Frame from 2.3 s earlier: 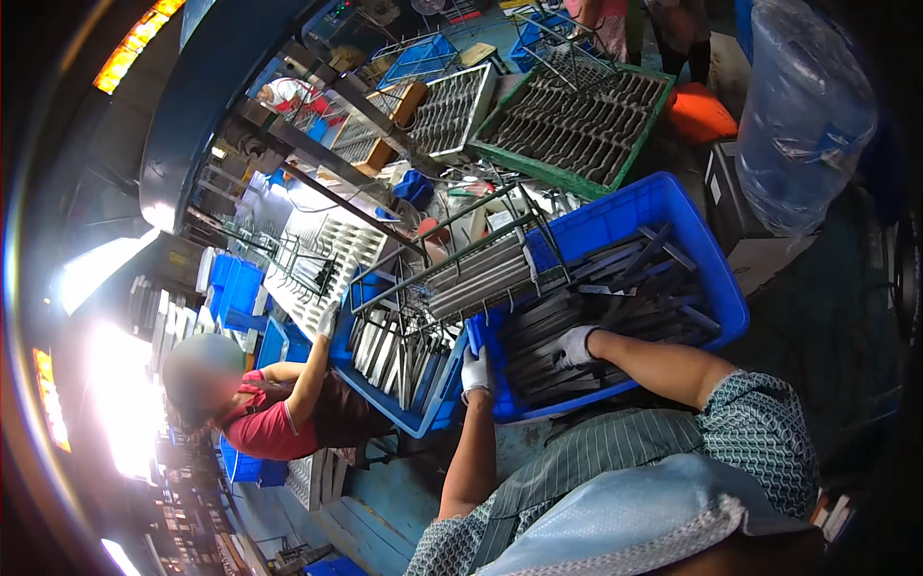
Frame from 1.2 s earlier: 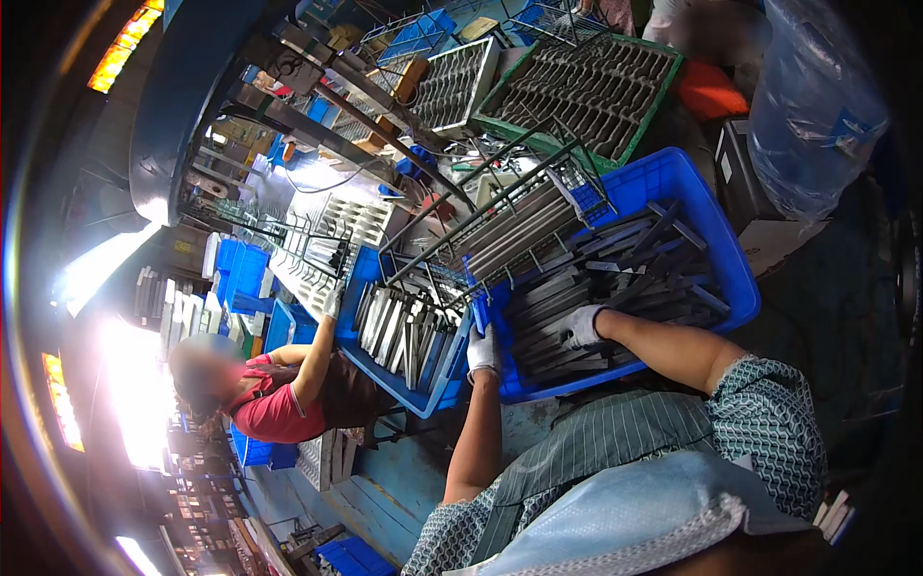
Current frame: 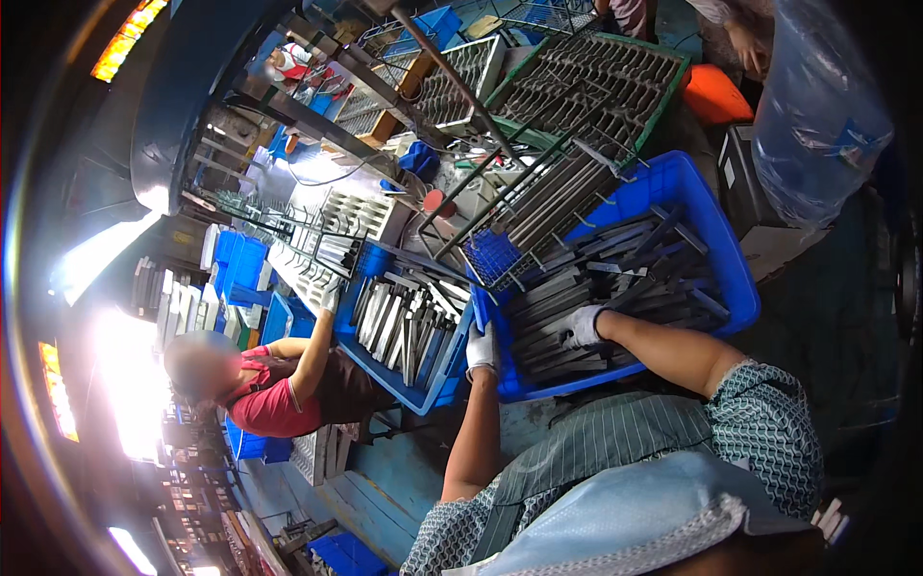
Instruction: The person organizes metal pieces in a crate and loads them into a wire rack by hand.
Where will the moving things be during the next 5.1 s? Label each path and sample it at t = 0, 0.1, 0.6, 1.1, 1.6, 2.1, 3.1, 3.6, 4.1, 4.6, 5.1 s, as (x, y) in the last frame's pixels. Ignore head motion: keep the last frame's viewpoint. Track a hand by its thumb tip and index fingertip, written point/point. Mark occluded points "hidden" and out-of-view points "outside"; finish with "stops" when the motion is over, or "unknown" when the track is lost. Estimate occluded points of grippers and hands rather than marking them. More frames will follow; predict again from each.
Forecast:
bundle of dark metal strips: hidden hidden hidden hidden hidden hidden hidden hidden (382, 285) (382, 285) (410, 276)
left hand: (488, 322)/(477, 320) (492, 320)/(481, 320) (492, 321)/(482, 320) (493, 320)/(483, 321) (498, 315)/(487, 315) (498, 314)/(486, 315) (497, 316)/(483, 315) (496, 317)/(482, 317) (498, 315)/(486, 315) (386, 301)/(383, 300) (395, 240)/(395, 245)
right hand: (568, 349)/(562, 343) (568, 347)/(562, 341) (567, 348)/(563, 343) (570, 346)/(566, 339) (575, 342)/(572, 336) (575, 343)/(572, 337) (577, 342)/(572, 337) (573, 345)/(569, 339) (573, 339)/(570, 333) (485, 364)/(468, 360) (416, 286)/(407, 248)

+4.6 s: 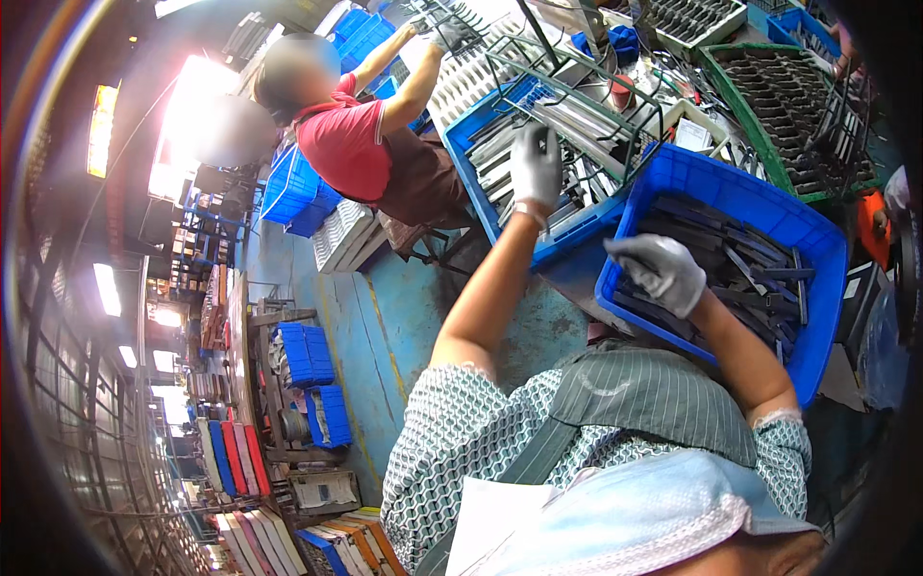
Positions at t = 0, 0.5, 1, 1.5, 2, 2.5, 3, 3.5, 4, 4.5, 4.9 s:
green wire rack: (577, 115) (577, 115) (577, 115) (577, 115) (619, 141) (641, 150) (672, 155) (695, 142) (695, 142) (695, 142) (729, 157)
bundle of dark metal strips: (577, 127) (580, 131) (639, 143) (600, 135) (610, 138) (572, 278) (666, 221) (686, 219) (686, 219) hidden hidden
bundle of dark metal strips: hidden hidden hidden hidden (608, 168) (608, 168) (608, 168) (689, 164) (704, 165) (721, 165) (739, 159)
left hand: (556, 138)/(551, 135) (579, 92)/(570, 96) (607, 99)/(613, 115) (566, 75)/(600, 86) (573, 100)/(579, 112) (603, 99)/(589, 109) (634, 117)/(621, 126) (669, 118)/(652, 127) (682, 118)/(682, 129) (694, 113)/(704, 131) (718, 154)/(701, 148)
right hand: (629, 261)/(618, 246) (588, 144)/(600, 106) (628, 159)/(637, 118) (623, 153)/(625, 111) (648, 160)/(635, 113) (629, 247)/(602, 229) (700, 238)/(673, 208) (712, 176)/(698, 141) (726, 181)/(711, 142) (747, 171)/(731, 141) (752, 177)/(744, 140)

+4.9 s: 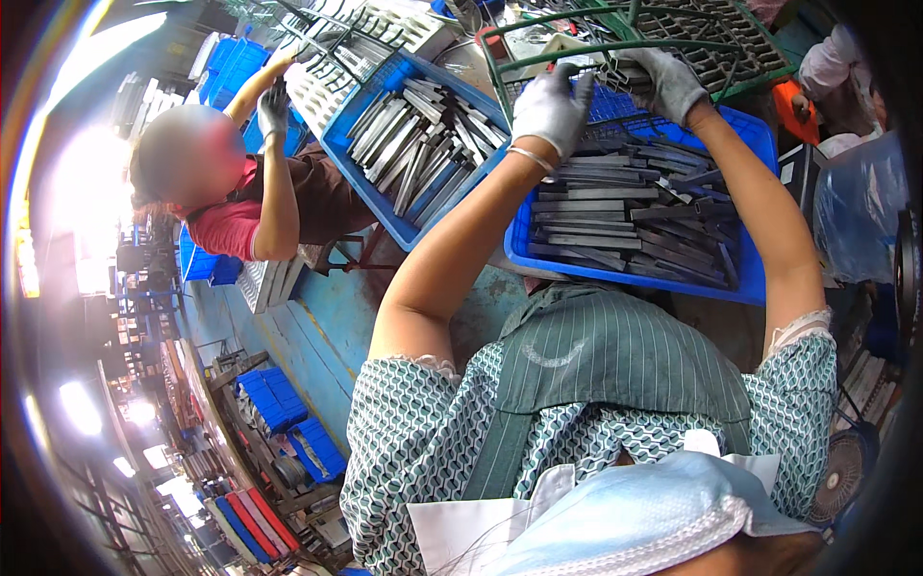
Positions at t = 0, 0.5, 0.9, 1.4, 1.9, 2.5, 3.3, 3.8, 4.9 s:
green wire rack: (606, 75) (611, 72) (647, 68) (772, 36) stops
bundle of dark metal strips: (623, 75) (618, 197) (671, 166) (685, 158) stops
left hand: (596, 76)/(577, 75) (588, 60)/(579, 57) (632, 84)/(624, 75) (580, 191)/(576, 170) (530, 157)/(522, 152) (535, 166)/(521, 164) stops
right hand: (642, 89)/(623, 54) (630, 213)/(611, 192) (675, 159)/(662, 130) (637, 201)/(636, 185) (652, 188)/(650, 178) (651, 188)/(651, 175) (645, 196)/(645, 185) (647, 194)/(646, 182) (654, 194)/(650, 182)

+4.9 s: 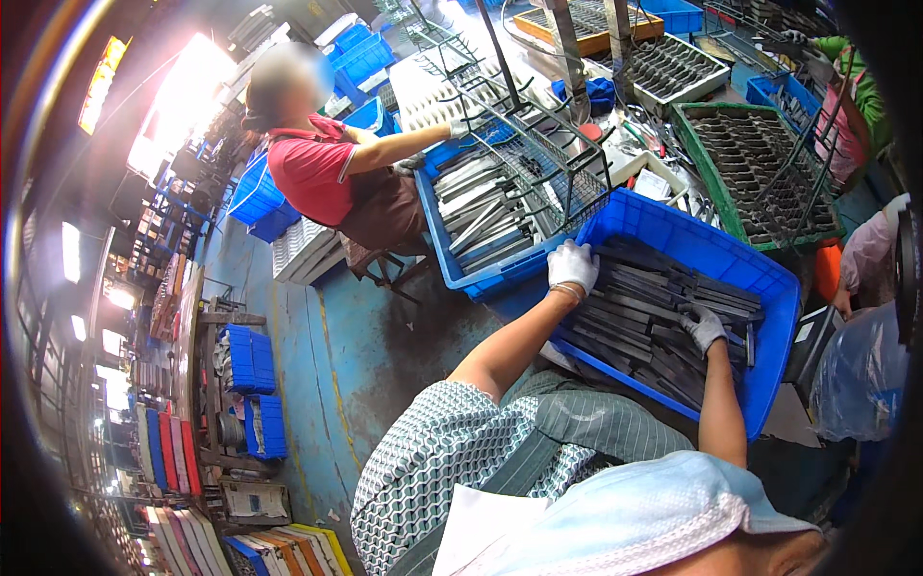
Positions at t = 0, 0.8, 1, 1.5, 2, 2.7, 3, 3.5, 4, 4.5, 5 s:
right hand: (681, 322)/(683, 310) (682, 322)/(682, 310) (682, 323)/(682, 311) (681, 322)/(682, 310) (680, 323)/(682, 309) (683, 319)/(684, 307) (660, 303)/(663, 293) (619, 291)/(618, 280) (611, 301)/(612, 285) (632, 321)/(627, 301) (777, 533)/(771, 486)

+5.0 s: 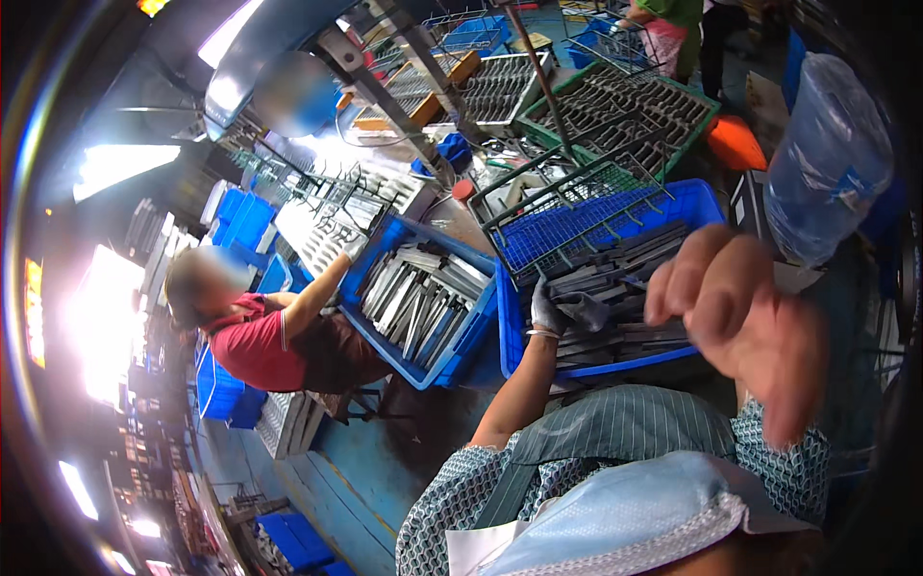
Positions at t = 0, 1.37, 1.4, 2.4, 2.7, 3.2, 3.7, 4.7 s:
left hand: (543, 273)/(567, 271) (537, 278)/(551, 292) (545, 275)/(562, 286) (551, 276)/(573, 279) (545, 279)/(556, 293) (543, 280)/(569, 275) (540, 282)/(563, 279) (535, 276)/(551, 279)
right hand: (770, 419)/(726, 392) (855, 454)/(816, 534) (854, 457)/(815, 536) (606, 336)/(405, 520) (468, 446)/(430, 551) (586, 302)/(589, 274) (596, 315)/(591, 286) (605, 291)/(607, 278)

